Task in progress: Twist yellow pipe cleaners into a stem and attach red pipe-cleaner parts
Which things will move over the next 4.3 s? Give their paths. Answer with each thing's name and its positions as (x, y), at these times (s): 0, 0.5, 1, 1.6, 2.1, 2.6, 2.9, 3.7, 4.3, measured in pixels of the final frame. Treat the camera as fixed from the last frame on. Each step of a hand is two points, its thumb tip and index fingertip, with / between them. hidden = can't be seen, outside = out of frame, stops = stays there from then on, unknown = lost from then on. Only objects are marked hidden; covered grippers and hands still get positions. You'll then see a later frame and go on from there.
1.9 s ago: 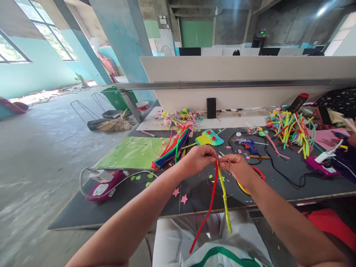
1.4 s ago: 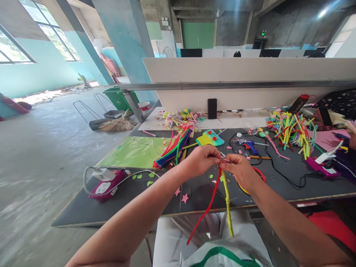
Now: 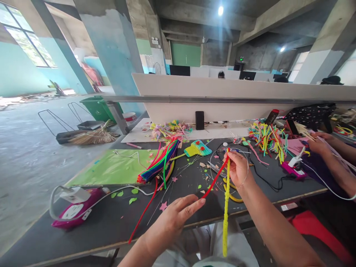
yellow pipe-cleaner stem: (226, 204) (223, 203) (213, 204) (200, 212) (199, 215) (205, 223) (207, 228) (199, 220) (198, 221)
red pipe cleaner: (207, 194) (208, 209) (188, 196) (173, 200) (186, 222) (182, 227) (180, 214) (163, 180) (174, 186)
left hand: (184, 211)/(204, 199) (192, 233)/(208, 222) (177, 232)/(195, 221) (160, 189)/(161, 186) (185, 195)/(184, 196) (175, 177)/(182, 183) (166, 166)/(168, 171) (129, 167)/(132, 168) (197, 189)/(197, 184)
right hand: (228, 153)/(228, 154) (224, 154)/(224, 155) (214, 154)/(214, 156) (199, 170)/(201, 171) (194, 179)/(195, 181) (191, 181)/(194, 181) (192, 187)/(194, 186) (197, 179)/(197, 180) (197, 180)/(198, 179)

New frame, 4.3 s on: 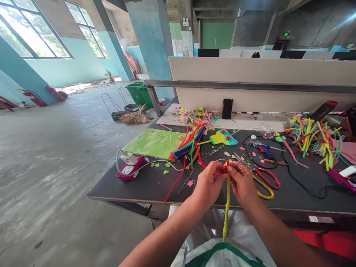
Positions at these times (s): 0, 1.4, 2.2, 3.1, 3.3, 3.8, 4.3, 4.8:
yellow pipe-cleaner stem: (228, 204) (229, 209) (219, 214) (208, 210) (202, 218) (204, 211) (206, 205) (208, 198)
red pipe cleaner: (205, 168) (225, 156) (246, 162) (260, 224) (226, 176) (217, 161) (214, 160) (200, 158)
left hand: (227, 175)/(227, 171) (223, 179)/(229, 175) (222, 186)/(222, 185) (220, 180)/(219, 185) (221, 180)/(219, 187) (223, 184)/(220, 189) (224, 189)/(222, 195) (211, 172)/(212, 176)
right hand: (228, 167)/(228, 166) (229, 175)/(228, 177) (220, 185)/(221, 187) (225, 188)/(218, 181) (226, 185)/(220, 185) (225, 181)/(221, 184) (218, 180)/(220, 181) (224, 179)/(222, 180)

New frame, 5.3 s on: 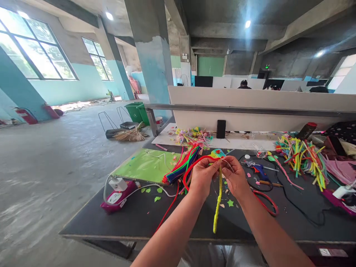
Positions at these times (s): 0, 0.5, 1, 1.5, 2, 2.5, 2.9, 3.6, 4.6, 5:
yellow pipe-cleaner stem: (219, 199) (221, 181) (224, 189) (225, 183) (231, 186) (230, 188) (233, 191) (231, 195) (238, 190) (239, 192)
red pipe cleaner: (191, 168) (203, 158) (206, 147) (197, 151) (205, 155) (201, 168) (201, 167) hidden (228, 154) (229, 155)
left hand: (222, 161)/(219, 164) (227, 149)/(224, 155) (215, 155)/(214, 156) (217, 152)/(216, 155) (226, 154)/(227, 157) (225, 161)/(226, 150) (224, 159)/(229, 151) (226, 162)/(229, 164) (225, 159)/(228, 157) (226, 160)/(230, 157)
right hand: (223, 169)/(224, 162) (229, 155)/(228, 151) (232, 156)/(230, 156) (233, 157)/(232, 154) (227, 157)/(228, 157) (231, 155)/(230, 160) (230, 157)/(229, 159) (228, 158)/(229, 162) (232, 156)/(231, 160) (232, 158)/(230, 160)

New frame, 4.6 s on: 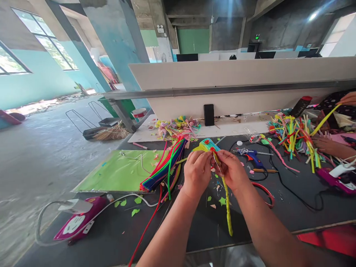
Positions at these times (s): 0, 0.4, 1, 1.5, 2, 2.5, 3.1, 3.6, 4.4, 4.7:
yellow pipe-cleaner stem: (228, 199) (229, 200) (232, 199) (233, 203) (239, 208) (240, 218) (237, 217) (237, 219) (228, 215) (227, 218)
red pipe cleaner: (212, 151) (215, 151) (216, 164) (218, 174) (216, 192) (212, 200) (234, 189) (234, 183) (192, 140) (186, 145)
left hand: (210, 158)/(214, 154) (211, 158)/(216, 154) (210, 158)/(213, 156) (214, 160)/(218, 161) (210, 163)/(215, 162) (208, 166)/(208, 167) (205, 167)/(202, 168) (202, 165)/(203, 164) (195, 149)/(196, 148) (192, 149)/(191, 150)
right hand: (218, 153)/(218, 157) (218, 155)/(217, 158) (214, 157)/(217, 158) (217, 154)/(220, 155) (216, 159)/(217, 157) (209, 168)/(210, 166) (206, 170)/(207, 169) (204, 168)/(205, 175) (204, 173)/(205, 171) (204, 173)/(206, 172)

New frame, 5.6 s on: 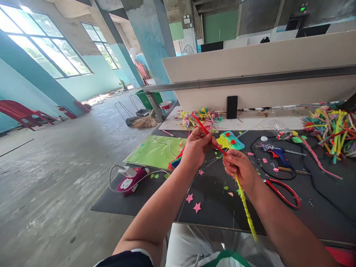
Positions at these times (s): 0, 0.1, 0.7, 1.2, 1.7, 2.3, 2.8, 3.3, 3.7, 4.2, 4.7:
yellow pipe-cleaner stem: (244, 202) (245, 201) (245, 201) (246, 204) (246, 206) (245, 198) (242, 197) (239, 196) stops
red pipe cleaner: (205, 131) (205, 131) (207, 138) (200, 143) (196, 176) (203, 172) (209, 179) (196, 153) (192, 173) (190, 173) (211, 173)
left hand: (214, 134)/(209, 135) (212, 135)/(210, 136) (226, 153)/(226, 151) (224, 151)/(223, 152) (225, 156)/(226, 155) (203, 164)/(213, 157) (180, 148)/(181, 144) (228, 154)/(225, 158) (228, 154)/(225, 160) (223, 153)/(221, 153) (223, 150)/(222, 153)
right hand: (227, 158)/(229, 157) (227, 157)/(229, 157) (227, 157)/(228, 158) (227, 157)/(228, 155) (228, 155)/(227, 154) (233, 151)/(233, 150) (234, 152)/(235, 151) (229, 154)/(230, 152) (227, 154)/(228, 153) (222, 157)/(224, 158) (223, 154)/(223, 155)

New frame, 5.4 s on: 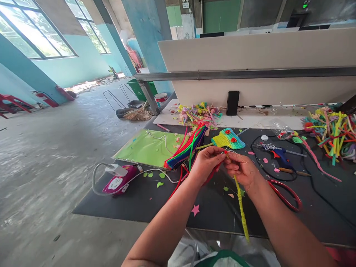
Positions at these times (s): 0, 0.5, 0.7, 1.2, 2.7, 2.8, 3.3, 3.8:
yellow pipe-cleaner stem: (240, 199) (242, 205) (244, 205) (245, 201) (266, 189) (265, 190) (263, 192) (261, 194)
red pipe cleaner: (211, 175) (208, 181) (209, 180) (213, 177) (249, 150) (245, 151) (240, 153) (238, 155)
teal and yellow pipe-cleaner fan: (228, 139) (228, 139) (228, 139) (228, 139) hidden (224, 110) stops
left hand: (226, 154)/(226, 152) (227, 157)/(224, 156) (231, 155)/(227, 155) (232, 150)/(228, 152) unknown
right hand: (228, 154)/(227, 156) (228, 159)/(226, 160) (230, 157)/(228, 158) (231, 153)/(231, 154) (282, 138)/(286, 136) (281, 139)/(285, 137) (273, 140)/(278, 137) (270, 140)/(273, 139)

